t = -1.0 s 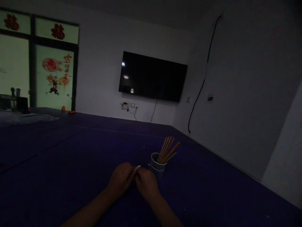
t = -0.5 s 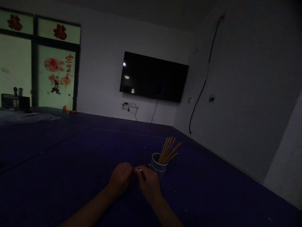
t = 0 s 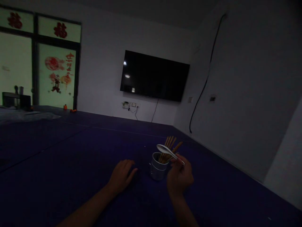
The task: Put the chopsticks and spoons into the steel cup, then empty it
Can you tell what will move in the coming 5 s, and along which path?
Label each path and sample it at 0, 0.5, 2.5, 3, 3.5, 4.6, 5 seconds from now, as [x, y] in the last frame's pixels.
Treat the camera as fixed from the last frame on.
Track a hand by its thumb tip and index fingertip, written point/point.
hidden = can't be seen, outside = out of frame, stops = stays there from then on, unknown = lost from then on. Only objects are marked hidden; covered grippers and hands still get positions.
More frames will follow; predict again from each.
steel cup: [159, 166] [159, 166] [161, 163] [180, 163] hidden [181, 167] [181, 167]
bunch of wooden chopsticks: [169, 148] [169, 148] [170, 150] [192, 151] hidden [195, 152] [195, 152]
white ceramic spoon: [169, 153] [166, 155] [162, 160] [182, 159] hidden [186, 159] [186, 159]
left hand: [136, 169]/[135, 166] [134, 169]/[135, 166] [135, 171]/[136, 168] [134, 172]/[135, 170] [134, 172]/[135, 170] [134, 182]/[145, 170] [134, 183]/[144, 173]
right hand: [178, 160]/[175, 156] [168, 153]/[167, 153] [154, 160]/[176, 158] [171, 157]/[186, 159] unknown

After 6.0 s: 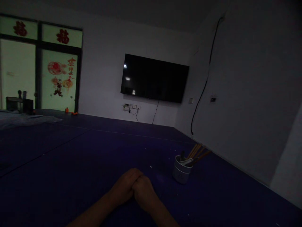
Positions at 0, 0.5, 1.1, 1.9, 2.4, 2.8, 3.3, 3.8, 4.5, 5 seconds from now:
steel cup: [182, 170] [182, 170] [182, 170] [182, 170] [182, 170] [182, 165] [175, 161] [135, 167] [116, 160] [115, 158]
bunch of wooden chopsticks: [196, 154] [196, 154] [196, 154] [196, 154] [196, 154] [196, 154] [189, 150] [141, 145] [115, 142] [113, 142]
white ceramic spoon: [187, 162] [187, 162] [187, 162] [187, 162] [187, 162] [189, 162] [187, 159] [143, 157] [120, 151] [118, 149]
pair of metal spoons: [183, 156] [183, 156] [183, 156] [183, 156] [183, 156] [174, 155] [162, 155] [150, 154] [125, 149] hidden
left hand: [136, 186]/[145, 178] [133, 179]/[135, 158] [137, 186]/[141, 184] [136, 186]/[140, 183] [130, 169]/[134, 168] [131, 171]/[135, 171] [135, 171]/[135, 175] [141, 179]/[131, 154] [121, 161]/[113, 151] [120, 159]/[111, 150]
right hand: [132, 188]/[127, 188] [133, 180]/[130, 181] [130, 187]/[123, 180] [130, 184]/[126, 184] [164, 161]/[164, 158] [180, 166]/[177, 161] [176, 164]/[173, 158] [143, 168]/[138, 168] [143, 177]/[133, 175] [138, 182]/[129, 184]

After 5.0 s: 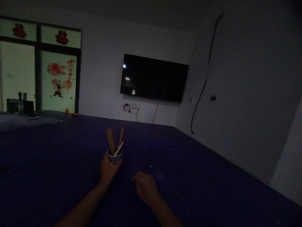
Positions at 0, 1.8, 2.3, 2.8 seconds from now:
bunch of wooden chopsticks: [113, 142] [114, 137] stops
left hand: [121, 159]/[112, 150] [122, 136]/[110, 129] [121, 139]/[107, 131] [117, 140]/[116, 135]
right hand: [138, 182]/[130, 183] [136, 186]/[126, 187] stops

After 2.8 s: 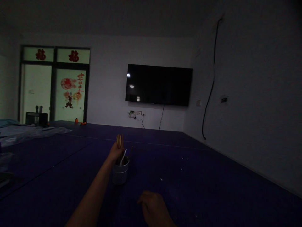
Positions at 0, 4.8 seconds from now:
bunch of wooden chopsticks: [120, 145] [97, 175]
left hand: [124, 149]/[122, 144] [102, 161]/[100, 163]

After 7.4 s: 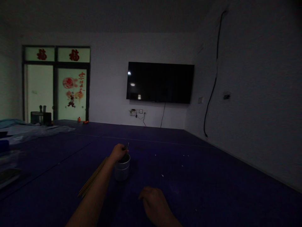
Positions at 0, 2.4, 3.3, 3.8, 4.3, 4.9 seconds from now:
pair of metal spoons: [127, 149] [106, 176] stops
left hand: [127, 151]/[125, 154] [114, 164]/[114, 164] unknown

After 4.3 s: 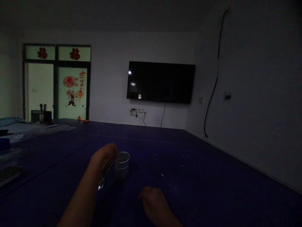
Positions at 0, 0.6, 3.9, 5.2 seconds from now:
steel cup: [122, 165] [124, 164] [126, 160] [126, 160]
white ceramic spoon: [117, 158] [118, 159] [111, 176] [111, 176]
left hand: [114, 160]/[116, 161] [120, 157]/[118, 161] unknown
right hand: [146, 199]/[136, 200] [146, 200]/[135, 200] [151, 191]/[142, 193] [161, 194]/[156, 200]

